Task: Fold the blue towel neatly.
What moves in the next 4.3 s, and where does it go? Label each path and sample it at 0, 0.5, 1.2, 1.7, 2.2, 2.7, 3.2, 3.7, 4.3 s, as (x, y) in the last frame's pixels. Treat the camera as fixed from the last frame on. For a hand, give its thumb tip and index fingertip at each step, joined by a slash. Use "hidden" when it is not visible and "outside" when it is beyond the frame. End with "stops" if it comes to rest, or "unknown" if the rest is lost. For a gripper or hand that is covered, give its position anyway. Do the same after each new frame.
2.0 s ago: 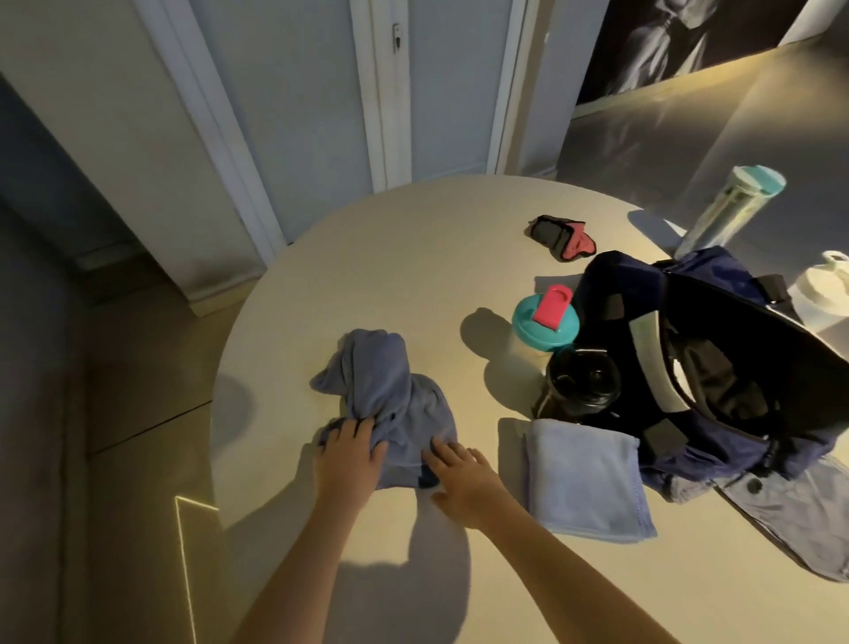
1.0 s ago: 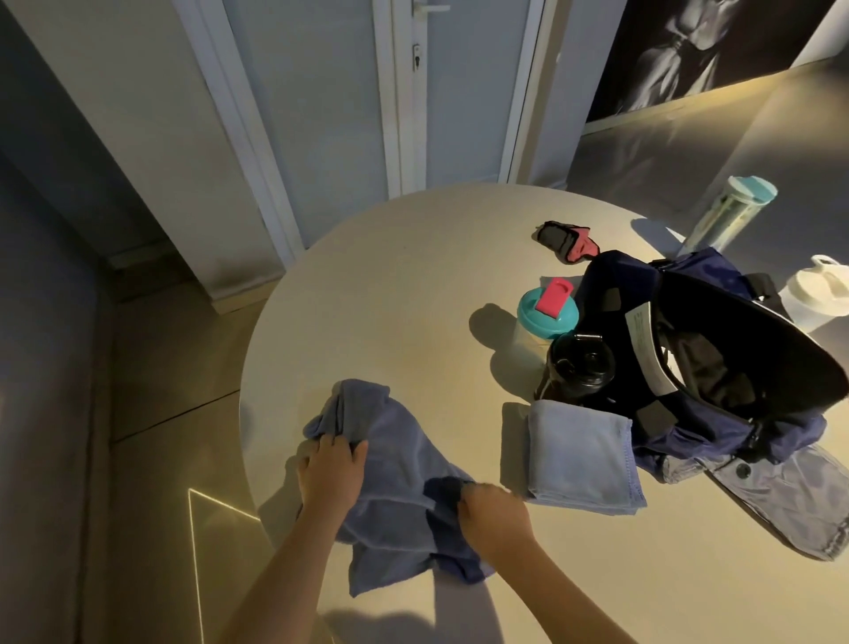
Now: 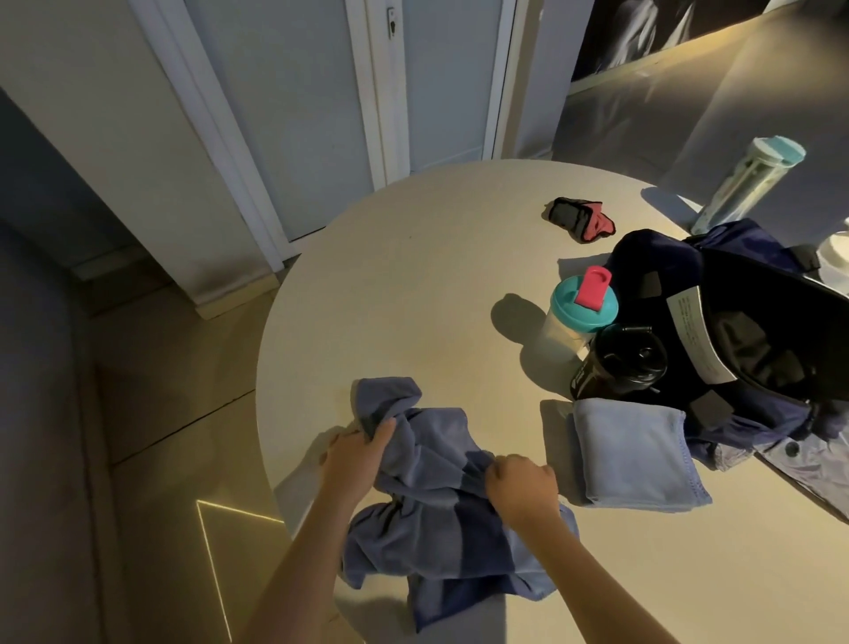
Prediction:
blue towel with printed lettering: (440, 505) (439, 483) (428, 436) (431, 410) (433, 411) (437, 408) (445, 420) (453, 458) (457, 473)
left hand: (387, 442)/(375, 431) (372, 388)/(377, 390) (391, 394)/(376, 368) (386, 385)/(382, 390) (390, 459)/(384, 425) (392, 467)/(386, 448) (428, 597)/(412, 567) (380, 530)/(365, 532) outside
right hand: (494, 461)/(495, 473) (469, 388)/(464, 403) (458, 399)/(459, 377) (457, 433)/(470, 415) (460, 410)/(471, 395) (462, 489)/(478, 476) (471, 579)/(491, 573) (574, 639)/(559, 614) outside

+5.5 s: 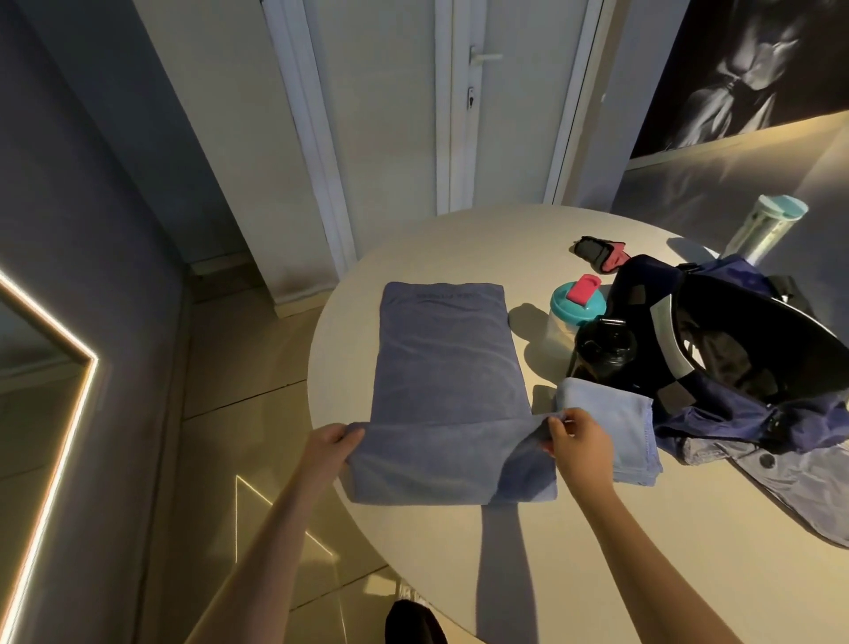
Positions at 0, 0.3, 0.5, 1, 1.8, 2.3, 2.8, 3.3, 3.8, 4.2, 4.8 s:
blue towel with printed lettering: (447, 405) (446, 382) (448, 370) (441, 370) (441, 395) (439, 401) (443, 398) (445, 385) (447, 372) (443, 373) (435, 408)
left hand: (361, 433)/(358, 446) (364, 377)/(367, 389) (371, 355)/(377, 360) (394, 370)/(387, 360) (405, 400)/(397, 381) (380, 367)/(379, 366) (400, 351)/(400, 336) (409, 308)/(412, 299) (405, 294)/(405, 297) (399, 303)/(399, 306) (375, 360)/(377, 357)
right hand: (556, 415)/(555, 423) (536, 362)/(537, 371) (527, 341)/(527, 349) (492, 386)/(502, 369) (489, 398)/(499, 383) (517, 387)/(516, 390) (491, 361)/(498, 341) (499, 324)/(501, 320) (510, 308)/(508, 301) (514, 315)/(511, 314) (516, 377)/(515, 377)

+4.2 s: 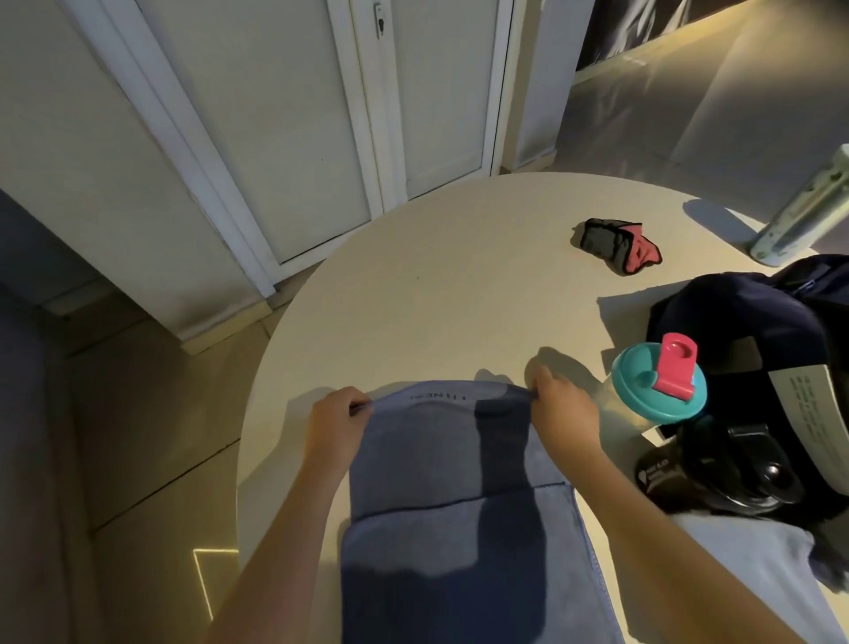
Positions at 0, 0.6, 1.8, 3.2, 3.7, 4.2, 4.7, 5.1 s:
blue towel with printed lettering: (464, 518) (479, 622) (482, 631) (473, 573) (463, 585) (452, 591) (452, 603) (487, 634)
left hand: (364, 403)/(366, 407) (355, 551)/(358, 543) outside (451, 580)/(437, 541) (385, 565)/(370, 542) (357, 571)/(334, 568) (361, 592)/(329, 581) (432, 628)/(421, 595)
right hand: (546, 391)/(539, 386) (587, 521)/(588, 523) outside (498, 593)/(500, 545) (522, 618)/(529, 532) (531, 630)/(536, 603) (531, 642)/(535, 624) outside/(545, 631)

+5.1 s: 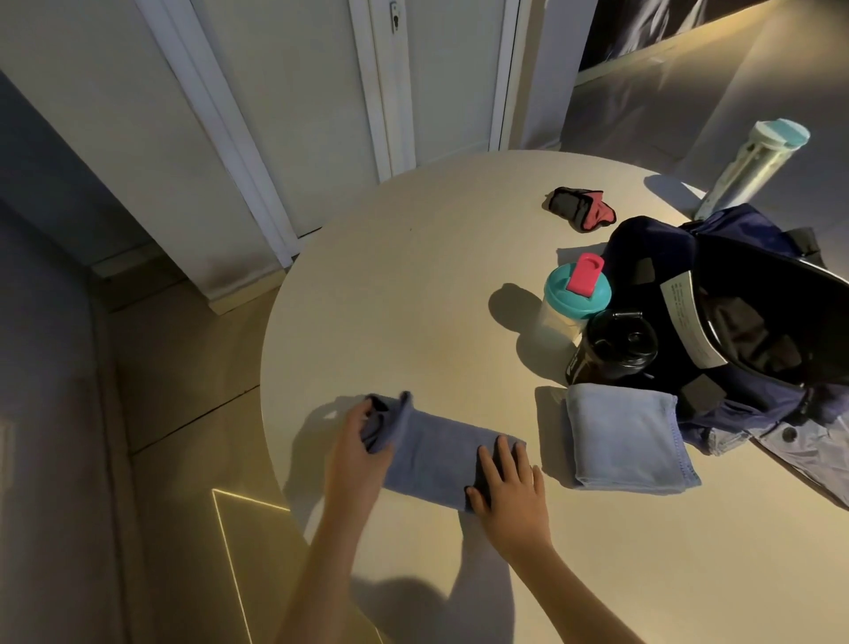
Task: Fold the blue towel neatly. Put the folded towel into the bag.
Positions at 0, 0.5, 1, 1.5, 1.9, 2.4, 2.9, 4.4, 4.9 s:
blue towel with printed lettering: (435, 454) (467, 455) (479, 466) (474, 466) (474, 473) (496, 494) (667, 448) (742, 330) (737, 333)
navy duffel bag: (730, 325) (730, 325) (730, 325) (730, 325) (730, 325) (730, 325) (730, 325) (764, 320) (771, 325)
left hand: (394, 436)/(387, 411) (494, 486)/(493, 484) (473, 483)/(471, 435) (474, 511)/(465, 457) (474, 529)/(466, 475) (494, 513)/(477, 460) (637, 470)/(609, 403) (741, 421)/(761, 413) (739, 423)/(752, 415)
right hand: (475, 476)/(485, 475) (501, 446)/(495, 465) (522, 443)/(523, 440) (495, 472)/(511, 444) (494, 478)/(517, 472) (515, 495)/(520, 480) (706, 441)/(706, 412) (746, 366)/(744, 328) (748, 368)/(748, 337)

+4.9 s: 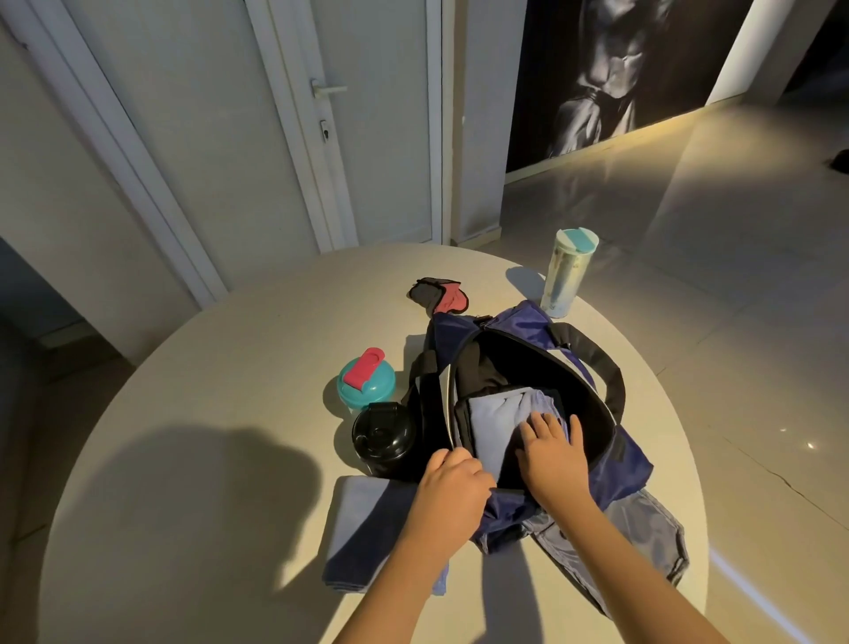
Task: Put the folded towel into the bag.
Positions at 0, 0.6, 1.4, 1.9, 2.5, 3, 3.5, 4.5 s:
folded light blue towel: (375, 531) (392, 535) (386, 547) (510, 434) (499, 351) (502, 343) (515, 349) (504, 370)
left hand: (477, 520)/(486, 513) (362, 519)/(355, 493) (373, 554)/(366, 502) (436, 414)/(440, 430) (449, 324)/(441, 339) (510, 384)/(478, 380) (486, 403)/(489, 394) (538, 396)/(522, 357)
right hand: (522, 459)/(528, 428) (451, 528)/(460, 545) (398, 545)/(428, 501) (537, 426)/(547, 397) (510, 336)/(522, 327) (542, 377)/(538, 347) (569, 352)/(572, 351) (570, 348)/(570, 350)

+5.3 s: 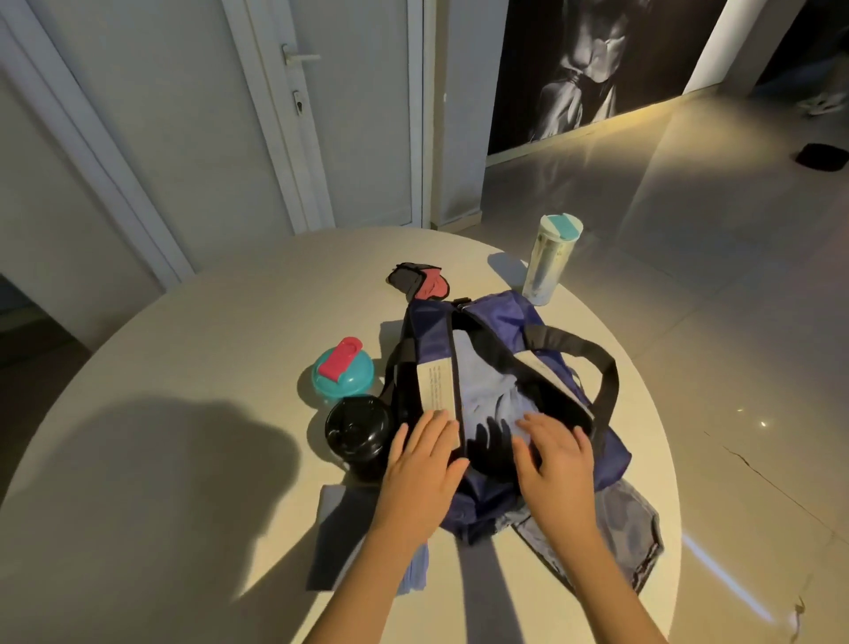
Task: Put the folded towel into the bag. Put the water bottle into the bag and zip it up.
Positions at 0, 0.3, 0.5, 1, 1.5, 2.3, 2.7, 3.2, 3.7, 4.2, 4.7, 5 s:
folded light blue towel: (356, 535) (370, 536) (370, 536) (372, 560) (420, 508) (490, 409) (498, 414) (498, 414) (498, 414) hidden hidden hidden
navy duffel bag: (501, 409) (501, 409) (501, 409) (501, 409) (501, 409) (509, 406) (509, 407) (505, 412) (515, 407) (550, 420) (543, 483) outside
left hand: (461, 458)/(454, 429) (367, 532)/(362, 506) (347, 539)/(335, 511) (350, 579)/(330, 570) (397, 534)/(377, 514) (461, 507)/(460, 498) (480, 474)/(479, 443) (471, 392)/(434, 363) (467, 358)/(471, 387) (533, 305)/(551, 350) (529, 326)/(541, 426) (168, 533)/outside
right hand: (520, 434)/(516, 425) (449, 524)/(454, 522) (398, 571)/(416, 571) (383, 586)/(405, 571) (457, 531)/(447, 509) (519, 411)/(527, 388) (548, 409)/(541, 371) (554, 395)/(564, 367) (563, 356)/(555, 372) (599, 311)/(598, 336) (603, 301)/(590, 363) (291, 492)/(276, 598)

